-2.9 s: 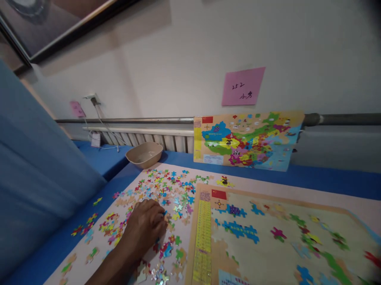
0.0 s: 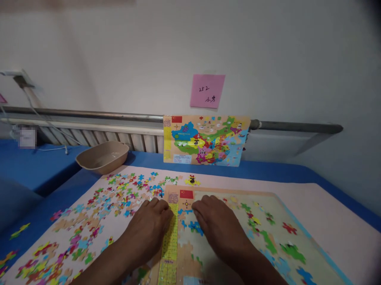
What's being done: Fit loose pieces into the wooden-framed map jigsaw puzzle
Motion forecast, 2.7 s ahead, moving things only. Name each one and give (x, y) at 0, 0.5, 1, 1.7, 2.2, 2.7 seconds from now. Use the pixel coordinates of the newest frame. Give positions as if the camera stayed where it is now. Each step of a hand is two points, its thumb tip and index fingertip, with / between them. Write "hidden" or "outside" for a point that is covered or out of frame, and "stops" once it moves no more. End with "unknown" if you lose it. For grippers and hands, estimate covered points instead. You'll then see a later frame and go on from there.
left hand: (164, 219)/(169, 225) (166, 214)/(167, 223) (175, 212)/(177, 217) (178, 210)/(175, 217) (173, 210)/(175, 214) (174, 211)/(176, 214)
right hand: (194, 211)/(194, 218) (182, 234)/(182, 239) (182, 250)/(176, 248) (197, 221)/(190, 219) stops

